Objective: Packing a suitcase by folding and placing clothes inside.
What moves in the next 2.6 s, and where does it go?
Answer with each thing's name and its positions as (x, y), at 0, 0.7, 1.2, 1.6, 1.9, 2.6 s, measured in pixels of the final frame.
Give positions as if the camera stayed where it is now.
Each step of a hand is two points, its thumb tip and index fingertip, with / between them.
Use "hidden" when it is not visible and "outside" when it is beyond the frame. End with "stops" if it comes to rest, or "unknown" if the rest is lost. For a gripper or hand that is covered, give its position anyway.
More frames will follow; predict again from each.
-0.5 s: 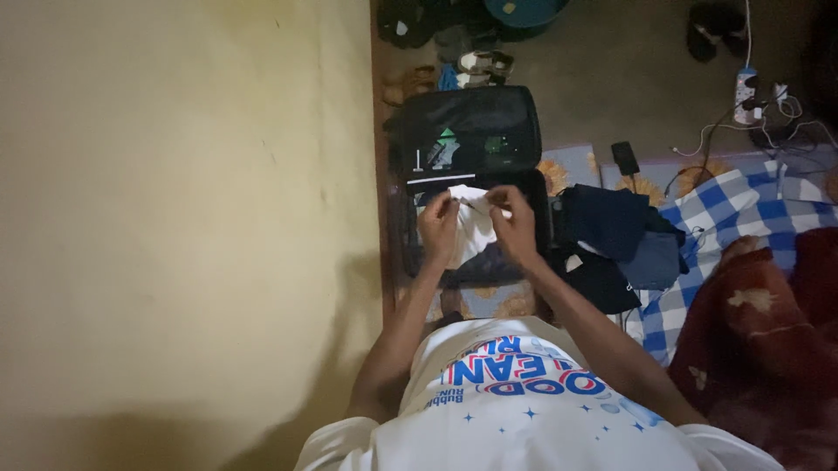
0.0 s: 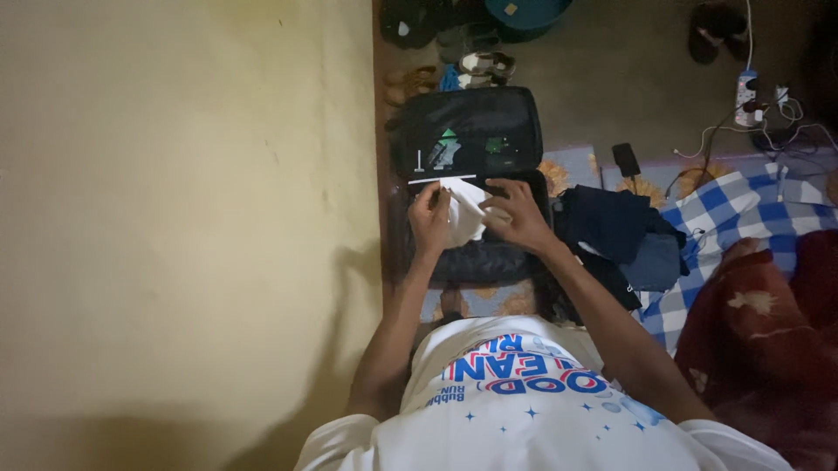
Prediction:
white cloth garment: (465, 213) (477, 207) (493, 203) (492, 225) (491, 239) (489, 209)
left hand: (448, 189)/(446, 184) (417, 188)/(419, 183) (456, 214)/(439, 213) (455, 225)/(434, 194) (456, 232)/(430, 200) (427, 196)/(446, 173)
right hand: (486, 221)/(484, 204) (529, 195)/(537, 186) (527, 213)/(529, 201) (527, 217)/(524, 207) (536, 214)/(533, 217) (554, 170)/(546, 167)

